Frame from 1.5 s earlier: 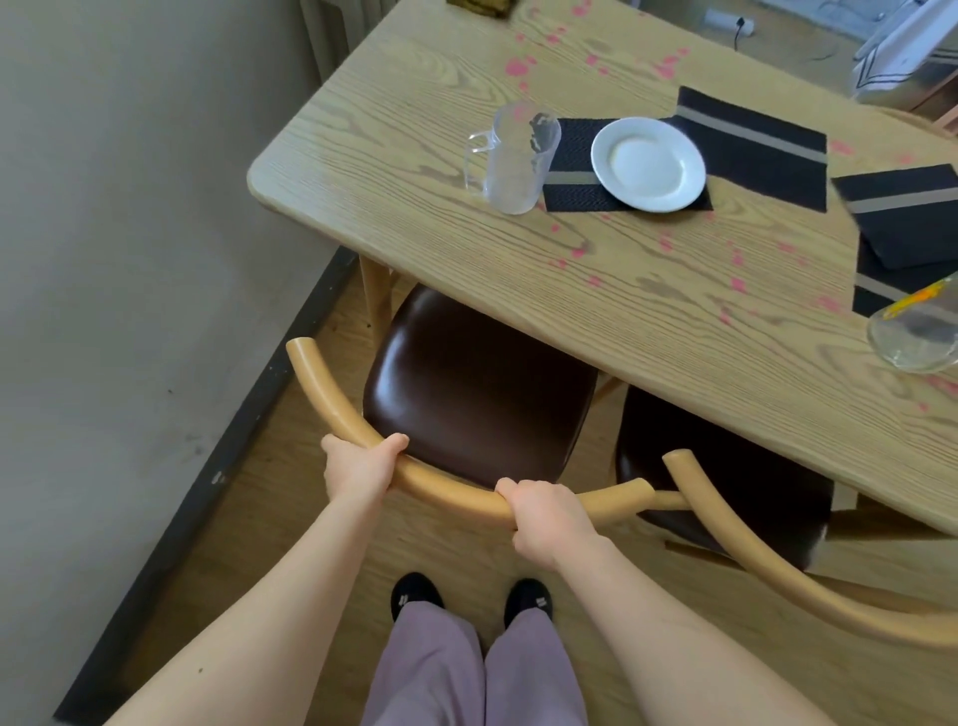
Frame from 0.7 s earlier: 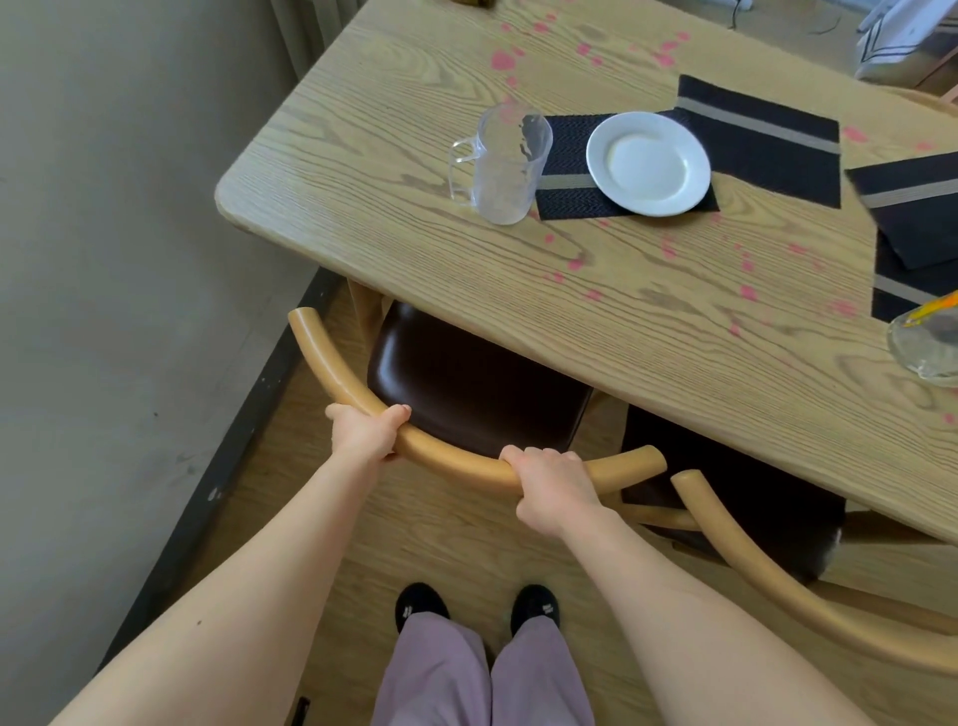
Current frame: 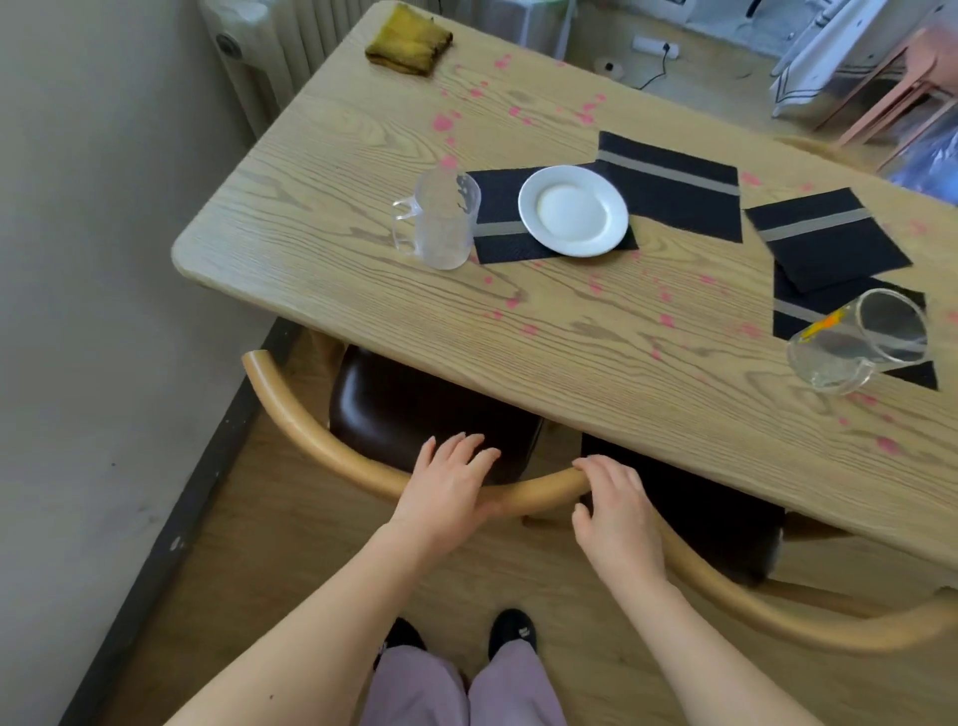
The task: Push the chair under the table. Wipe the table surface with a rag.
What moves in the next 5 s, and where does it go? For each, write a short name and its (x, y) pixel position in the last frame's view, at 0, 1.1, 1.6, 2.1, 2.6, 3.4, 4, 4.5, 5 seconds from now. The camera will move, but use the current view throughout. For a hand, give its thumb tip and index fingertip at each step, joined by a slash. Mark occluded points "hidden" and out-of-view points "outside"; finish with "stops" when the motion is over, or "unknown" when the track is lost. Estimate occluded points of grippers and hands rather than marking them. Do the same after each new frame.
wooden chair with dark brown seat: (424, 442) (452, 446) (446, 463) stops
yellow rag: (409, 40) (409, 40) (409, 40) (409, 40) (409, 40) (409, 40) (413, 39) (390, 97) (468, 129)
left hand: (498, 497)/(499, 440) (517, 509)/(521, 463) (534, 456)/(537, 405) (387, 368)/(403, 291) (357, 212)/(365, 159) (350, 64)/(361, 15) (341, 48)/(357, 12) (324, 55)/(342, 37) (342, 72)/(355, 55)
right hand: (581, 501)/(578, 455) (649, 523)/(646, 481) (621, 424)/(608, 419) (512, 349)/(490, 341) (425, 176)/(402, 186) (414, 58)/(396, 64) (401, 52)/(399, 29) (376, 88)/(381, 78) (458, 115)/(464, 101)

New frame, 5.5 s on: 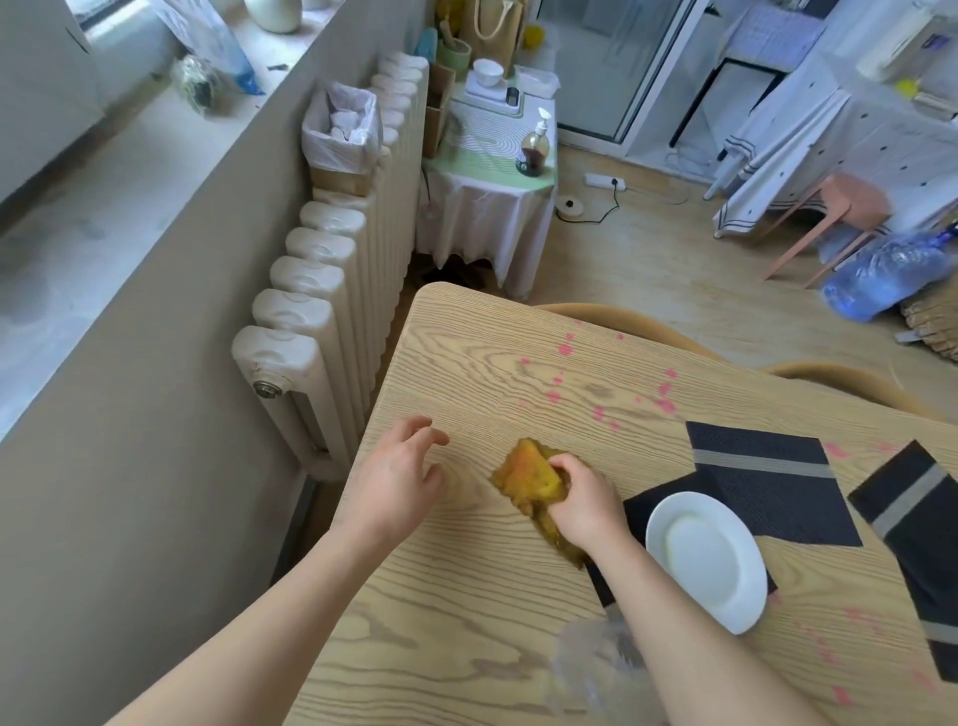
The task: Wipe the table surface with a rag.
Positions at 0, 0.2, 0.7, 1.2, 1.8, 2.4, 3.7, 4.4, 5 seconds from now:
yellow rag: (536, 486) (492, 518) (577, 505) (602, 534) (583, 510) (508, 519) (649, 706) (744, 673) (759, 691)
frosted plastic measuring cup: (602, 669) (602, 669) (602, 669) (602, 669) (474, 474) (424, 449) stops
left hand: (432, 465)/(444, 435) (432, 471)/(444, 442) (504, 557)/(508, 543) outside/(578, 723) (474, 529)/(468, 544) (438, 499)/(403, 479) outside/(628, 670) (683, 630)/(650, 588) (673, 602)/(680, 592)
right hand: (555, 499)/(543, 461) (505, 529)/(489, 483) (583, 520)/(576, 479) (619, 565)/(611, 523) (600, 527)/(594, 511) (522, 531)/(509, 494) outside/(655, 705) (775, 706)/(769, 652) (788, 707)/(779, 654)

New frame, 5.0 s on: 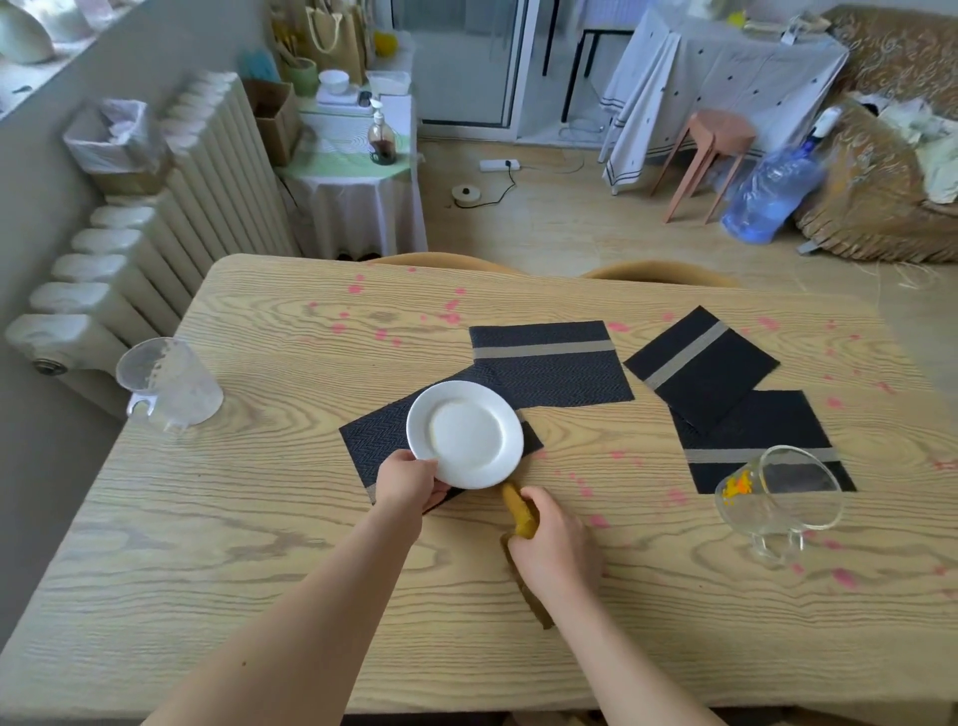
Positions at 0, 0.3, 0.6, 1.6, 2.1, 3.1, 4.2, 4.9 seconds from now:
yellow rag: (522, 531) (479, 496) (364, 506) (298, 504) (398, 473) (514, 468) (442, 409) (456, 428)
white plate: (465, 434) (394, 437) (260, 483) (155, 506) stops
black placemat with grey stripe: (419, 439) (419, 439) (419, 439) (419, 439) (419, 439) (463, 425) (291, 414) (312, 467)
left hand: (430, 470)/(432, 459) (356, 483)/(356, 472) (228, 547)/(224, 527) (134, 549)/(112, 570) (300, 471)/(292, 448) (399, 446)/(399, 441) (244, 480)/(245, 473) (251, 532)/(260, 518)
right hand: (523, 530)/(519, 489) (480, 488)/(474, 458) (365, 497)/(355, 458) (303, 501)/(298, 465) (403, 466)/(397, 435) (518, 458)/(510, 431) (444, 411)/(446, 367) (464, 445)/(453, 402)

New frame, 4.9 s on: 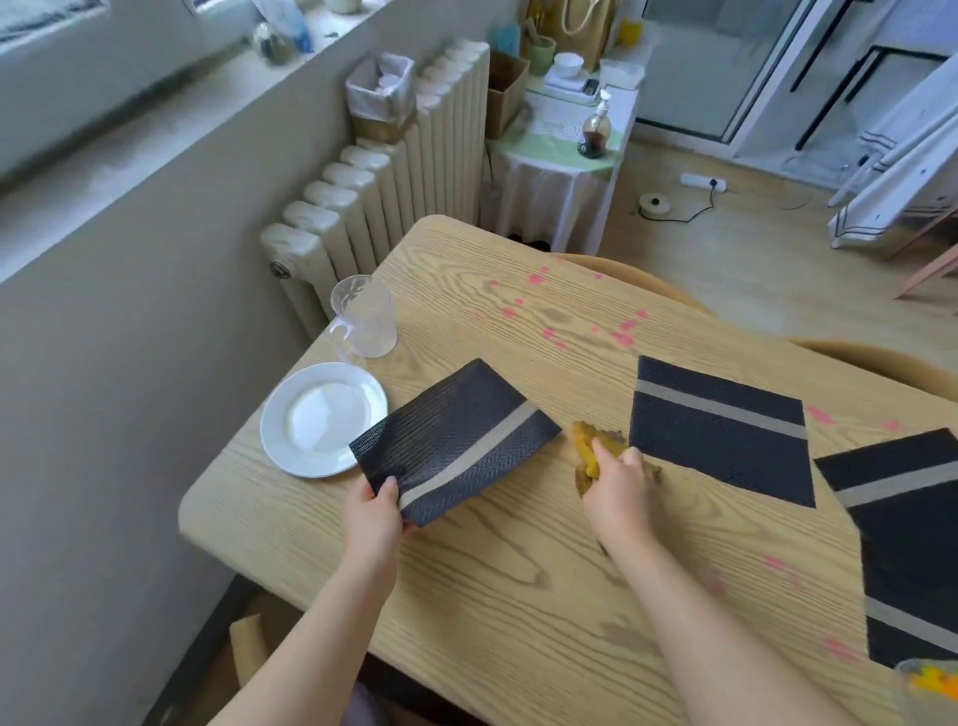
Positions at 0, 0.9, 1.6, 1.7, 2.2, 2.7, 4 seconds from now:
yellow rag: (596, 457) (614, 563) (660, 647) (604, 641) (796, 664) (796, 605) (762, 556)
black placemat with grey stripe: (455, 440) (446, 494) stops
left hand: (388, 476)/(398, 466) (376, 565)/(387, 593) (549, 599)/(535, 622) (565, 612)/(561, 619) (597, 585)/(600, 585) (655, 533)/(661, 536) (628, 524)/(633, 526)
right hand: (599, 478)/(601, 429) (615, 594)/(620, 533) (656, 689)/(662, 614) (609, 694)/(607, 613) (785, 687)/(812, 642) (798, 644)/(815, 595) (766, 585)/(775, 539)

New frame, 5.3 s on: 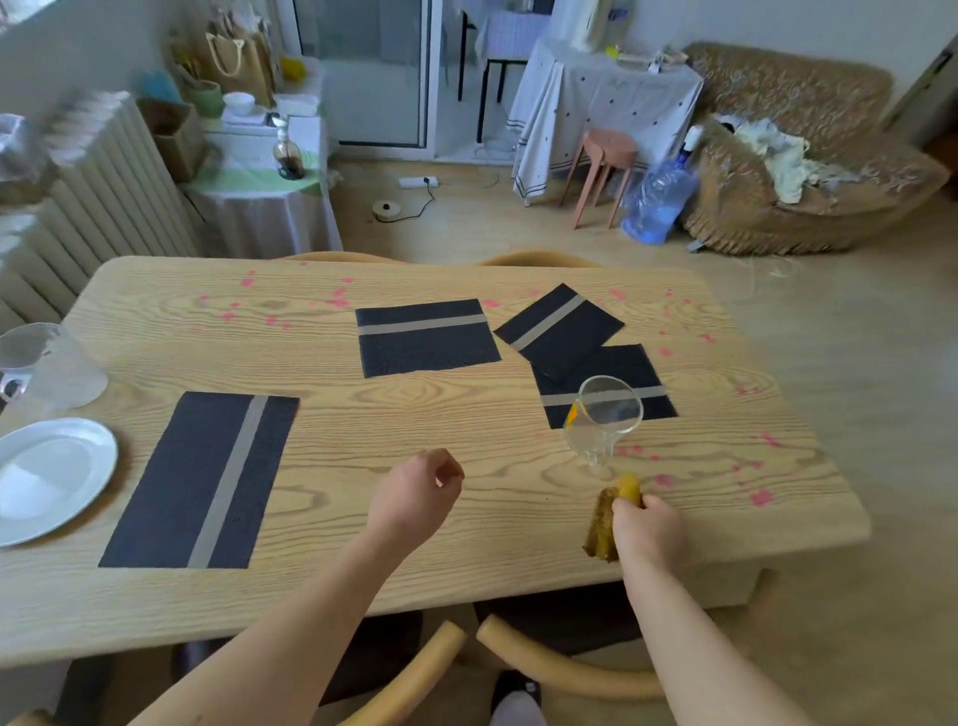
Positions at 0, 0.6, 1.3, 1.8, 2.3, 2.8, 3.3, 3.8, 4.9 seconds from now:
yellow rag: (611, 519) (658, 453) (614, 422) (433, 417) (263, 422) (243, 400) (262, 392) (296, 388) (518, 421)
clear glass mug with orange decoration: (602, 419) (602, 413) (562, 407) (366, 399) (198, 383) (137, 315) (108, 308) (96, 309) (96, 309)
left hand: (454, 473)/(461, 475) (615, 445)/(597, 444) (560, 433)/(570, 448) (365, 427)/(377, 447) (196, 413)/(214, 428) (147, 335)/(163, 341) (122, 325)/(125, 332) (226, 359)/(218, 343) (472, 443)/(479, 426)
right hand: (636, 485)/(620, 523) (662, 435)/(662, 455) (616, 400)/(610, 415) (432, 401)/(429, 415) (260, 403)/(251, 405) (242, 388)/(232, 379) (264, 383)/(257, 373) (301, 379)/(297, 362) (522, 437)/(520, 402)

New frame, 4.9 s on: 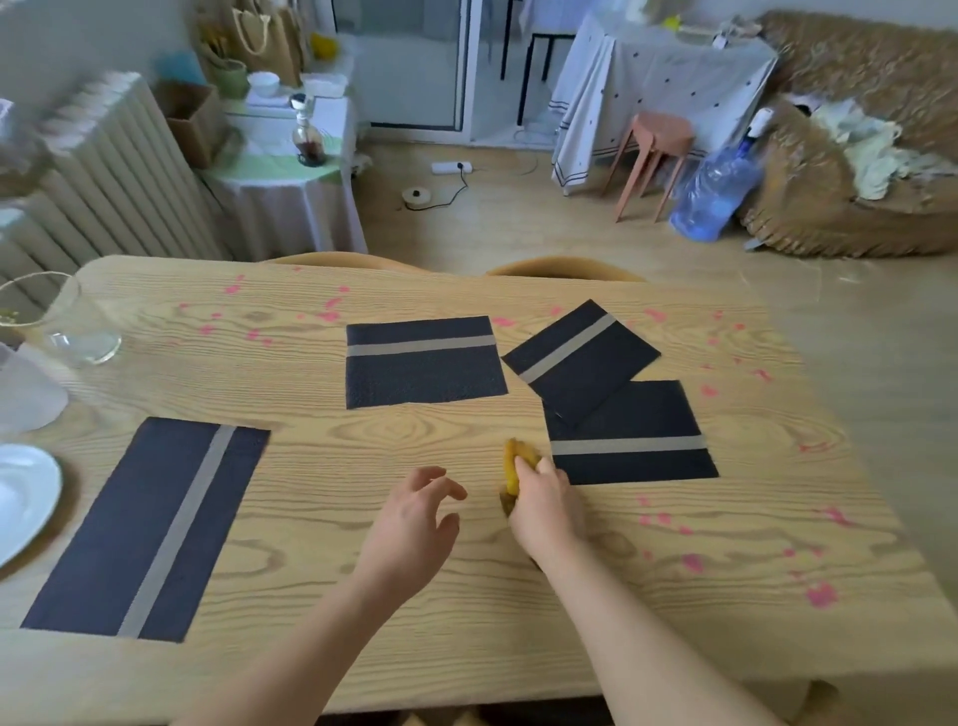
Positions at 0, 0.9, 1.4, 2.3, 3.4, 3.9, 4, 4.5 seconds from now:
yellow rag: (518, 473) (623, 518) (707, 508) (674, 499) (381, 513) (362, 511) (371, 514) (506, 532)
black placemat with grey stripe: (629, 433) (629, 433) (625, 427) (562, 400) (210, 471) (182, 498) (178, 506) (178, 506)
left hand: (453, 508)/(465, 486) (587, 485)/(560, 459) (611, 443)/(601, 449) (515, 436)/(525, 421) (146, 569)/(156, 533) (154, 578)/(45, 569) (199, 554)/(136, 508) (425, 547)/(431, 506)
right hand: (520, 494)/(522, 449) (637, 549)/(612, 500) (714, 521)/(694, 473) (669, 471)/(660, 458) (376, 489)/(362, 472) (380, 509)/(358, 484) (390, 514)/(367, 486) (525, 553)/(501, 512)

